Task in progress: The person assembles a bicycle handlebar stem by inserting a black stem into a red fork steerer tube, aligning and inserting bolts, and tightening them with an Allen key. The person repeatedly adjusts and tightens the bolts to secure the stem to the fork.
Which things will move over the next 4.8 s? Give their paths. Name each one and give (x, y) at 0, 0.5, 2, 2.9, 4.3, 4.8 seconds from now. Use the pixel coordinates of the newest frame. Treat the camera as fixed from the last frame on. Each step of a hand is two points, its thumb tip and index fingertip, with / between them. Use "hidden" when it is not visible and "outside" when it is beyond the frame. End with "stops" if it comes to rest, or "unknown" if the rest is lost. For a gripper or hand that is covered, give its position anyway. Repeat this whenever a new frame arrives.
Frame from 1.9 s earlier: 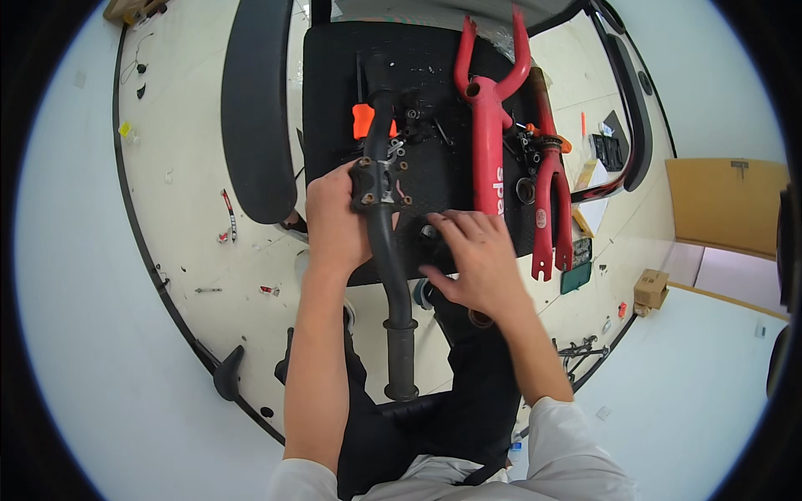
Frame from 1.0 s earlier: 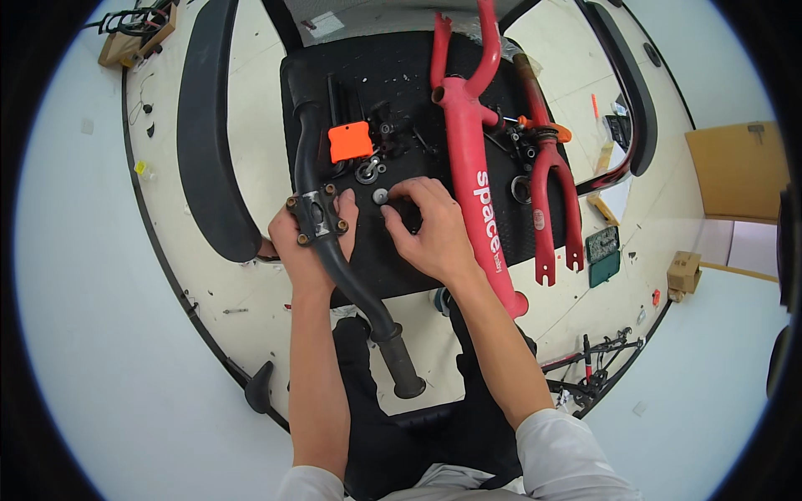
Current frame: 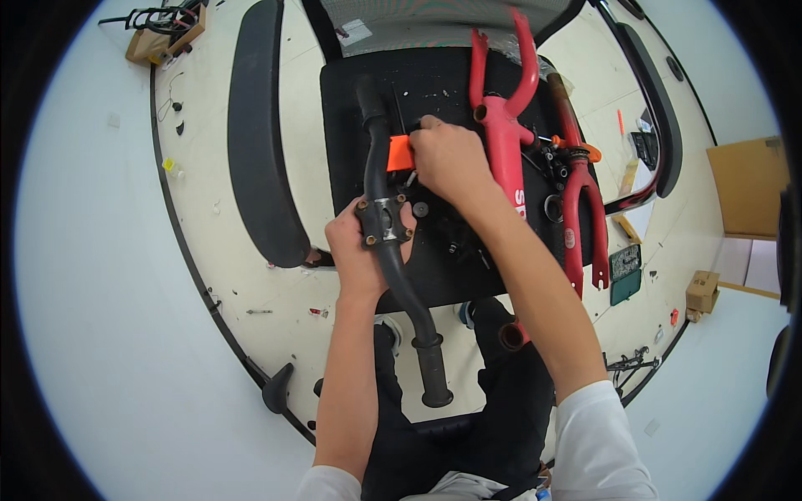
black handlebar with stem clamp: (382, 220) (393, 218) (414, 229) (424, 232) (418, 241) (422, 234)
black Allen key: (436, 139) (418, 126) (505, 221) (493, 217) (478, 215) (460, 253)
left hand: (408, 206)/(391, 214) (417, 207)/(400, 210) (433, 230)/(425, 217) (440, 246)/(428, 234) (436, 245)/(420, 241) (441, 246)/(425, 237)
right hand: (426, 151)/(426, 149) (421, 126)/(421, 121) (493, 219)/(491, 210) (489, 217)/(490, 213) (480, 211)/(487, 212) (463, 281)/(459, 269)

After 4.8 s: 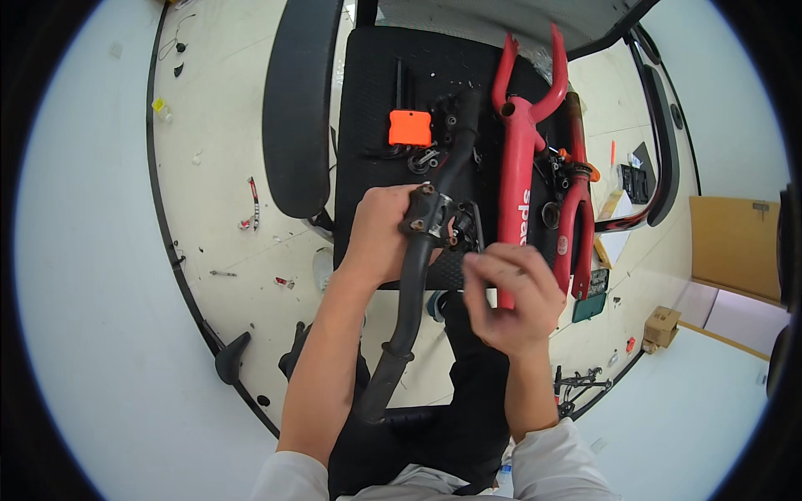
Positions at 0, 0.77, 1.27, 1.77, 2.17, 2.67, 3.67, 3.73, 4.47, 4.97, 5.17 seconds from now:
black handlebar with stem clamp: (429, 213) (419, 203) (430, 222) (421, 211) (428, 226) (456, 230) (456, 240) (464, 250) (464, 244) (462, 238) (468, 241)
black Allen key: (480, 235) (473, 228) (457, 181) (439, 255) (485, 177) (460, 275) (482, 210) (484, 206) (511, 220) (476, 253) (500, 226)
left hand: (446, 229)/(431, 216) (445, 208)/(426, 210) (445, 229)/(431, 225) (437, 231)/(429, 217) (449, 227)/(436, 216) (467, 229)/(449, 218) (463, 263)/(462, 229) (464, 257)/(467, 233) (471, 256)/(467, 232) stops
right hand: (472, 265)/(477, 251) (475, 279)/(487, 272) (412, 130)/(434, 140) (411, 321)/(426, 320) (481, 100)/(490, 129) (439, 312)/(443, 303) (391, 217)/(425, 206) (442, 139)/(471, 145) (500, 176)/(494, 163) (455, 298)/(453, 282) (489, 202)/(482, 186)

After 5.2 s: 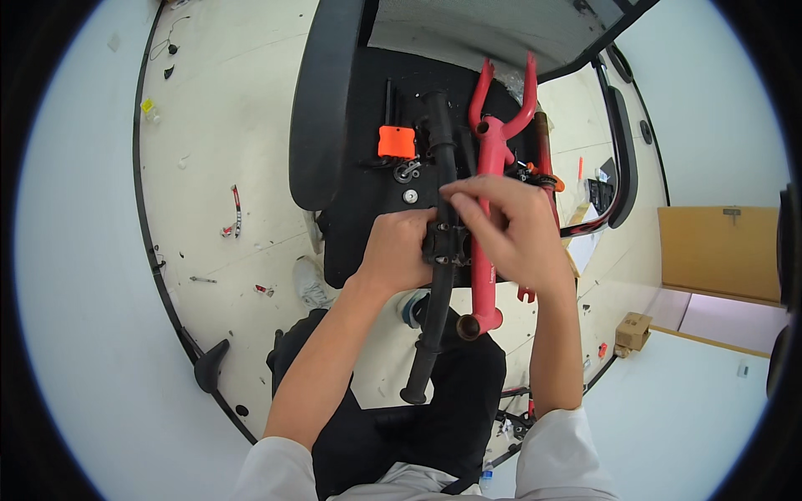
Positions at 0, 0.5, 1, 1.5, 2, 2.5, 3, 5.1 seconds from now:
black handlebar with stem clamp: (445, 243) (439, 236) (438, 228) (433, 235) (424, 220) (436, 251) (426, 245) (423, 240)
black Allen key: (475, 225) (500, 250) (468, 252) (455, 183) (475, 238) (475, 202) (443, 282) (463, 289)
left hand: (452, 255)/(441, 235) (440, 247)/(429, 228) (436, 242)/(426, 223) (438, 246)/(426, 226) (424, 231)/(421, 217) (443, 255)/(437, 237) (443, 249)/(433, 240) (437, 256)/(431, 243)
right hand: (466, 206)/(460, 192) (510, 269)/(509, 262) (462, 284)/(473, 281) (430, 134)/(445, 144) (487, 277)/(490, 279) (461, 134)/(470, 145) (415, 349)/(423, 336) (477, 344)/(479, 312)

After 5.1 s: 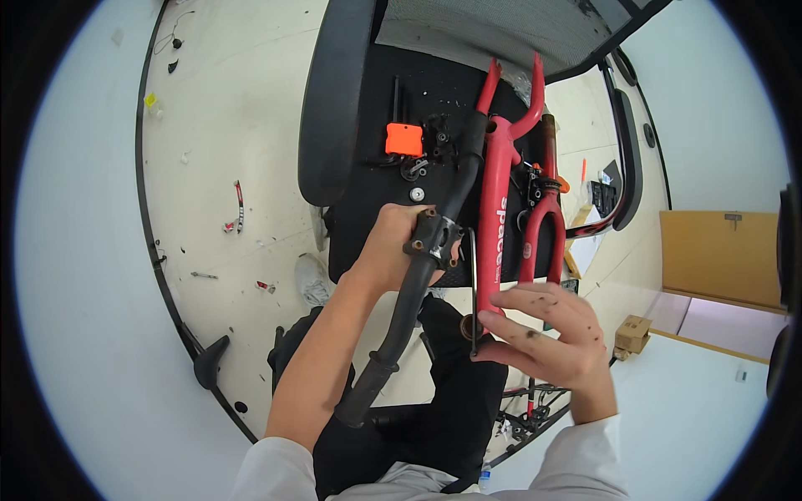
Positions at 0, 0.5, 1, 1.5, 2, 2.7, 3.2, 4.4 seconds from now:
black handlebar with stem clamp: (434, 238) (459, 269) (453, 259) (428, 237) (423, 225) (431, 242) (430, 234) (441, 237)
black Allen key: (475, 288) (491, 227) (509, 225) (494, 223) (468, 262) (465, 269) (411, 251) (500, 257)
left hand: (447, 254)/(441, 241) (458, 276)/(456, 251) (458, 271)/(463, 247) (444, 241)/(437, 223) (440, 221)/(432, 211) (443, 259)/(437, 234) (446, 233)/(431, 212) (440, 235)/(435, 217)
right hand: (487, 344)/(491, 311) (458, 162)/(482, 166) (523, 182)/(532, 178) (509, 223)/(546, 226) (461, 304)/(477, 322) (457, 329)/(471, 317) (412, 276)/(422, 245) (497, 250)/(494, 263)

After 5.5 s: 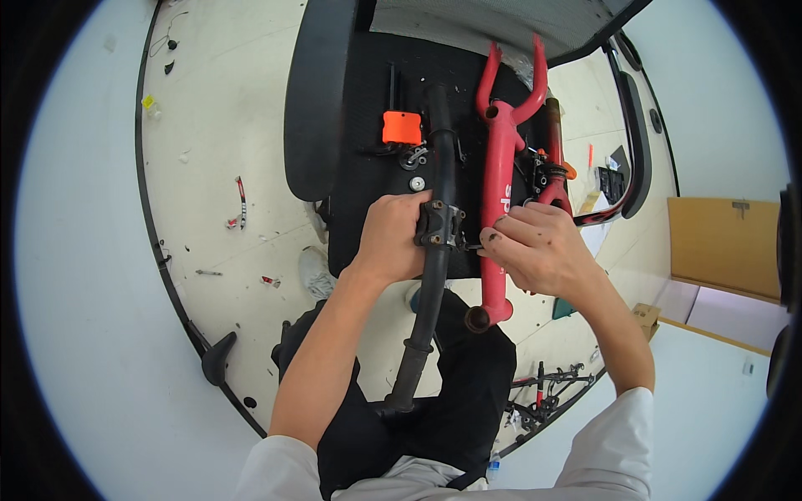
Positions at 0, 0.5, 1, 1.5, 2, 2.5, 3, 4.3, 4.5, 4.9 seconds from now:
black handlebar with stem clamp: (440, 224) (431, 214) (441, 223) (421, 201) (438, 231) (444, 233) (445, 228) (451, 228) (463, 251) (445, 217)
black Allen key: (484, 247) (495, 249) (493, 247) (492, 245) (493, 209) (456, 276) (507, 272) (475, 305) (479, 251) (503, 228)
left hand: (433, 240)/(436, 221) (427, 217)/(424, 199) (438, 231)/(432, 205) (420, 215)/(421, 194) (441, 224)/(436, 207) (452, 238)/(440, 223) (458, 240)/(454, 219) (451, 257)/(448, 238) (461, 257)/(458, 237) (438, 235)/(436, 216)
right hand: (485, 247)/(495, 241) (491, 264)/(496, 249) (420, 272)/(430, 260) (509, 281)/(513, 280) (483, 144)/(494, 156) (416, 310)/(417, 300) (523, 302)/(529, 307) (491, 333)/(480, 319) (448, 227)/(443, 209) (528, 208)/(521, 224)

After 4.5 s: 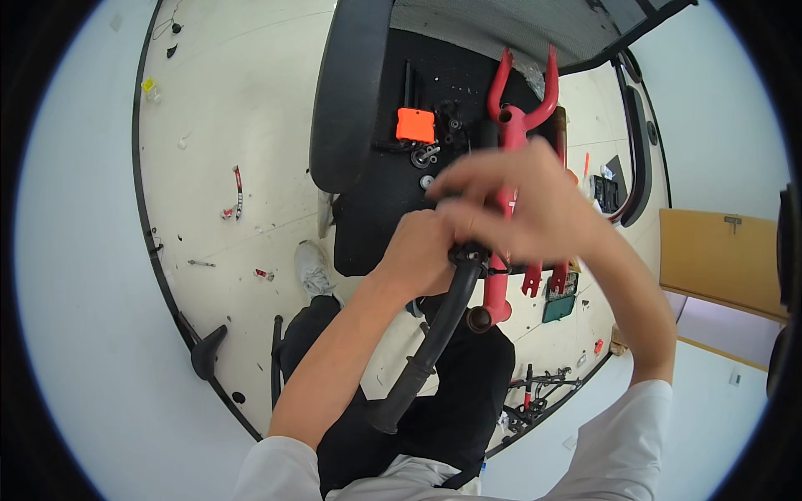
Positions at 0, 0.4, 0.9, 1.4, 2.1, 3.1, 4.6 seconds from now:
black handlebar with stem clamp: (471, 252) (454, 217) (458, 218) (460, 229) (447, 214) stops
black Allen key: (496, 252) (511, 231) (501, 290) (507, 200) (490, 278) (491, 270) (502, 203)
left hand: (469, 258)/(467, 238) (446, 235)/(446, 215) (451, 234)/(444, 216) (460, 240)/(457, 218) (444, 227)/(440, 210) (447, 224)/(442, 207) (453, 229)/(448, 211)
right hand: (467, 227)/(463, 210) (536, 213)/(528, 228) (490, 351)/(507, 323) (490, 140)/(502, 150) (469, 339)/(515, 333) (495, 308)/(508, 328) (513, 148)/(514, 162)

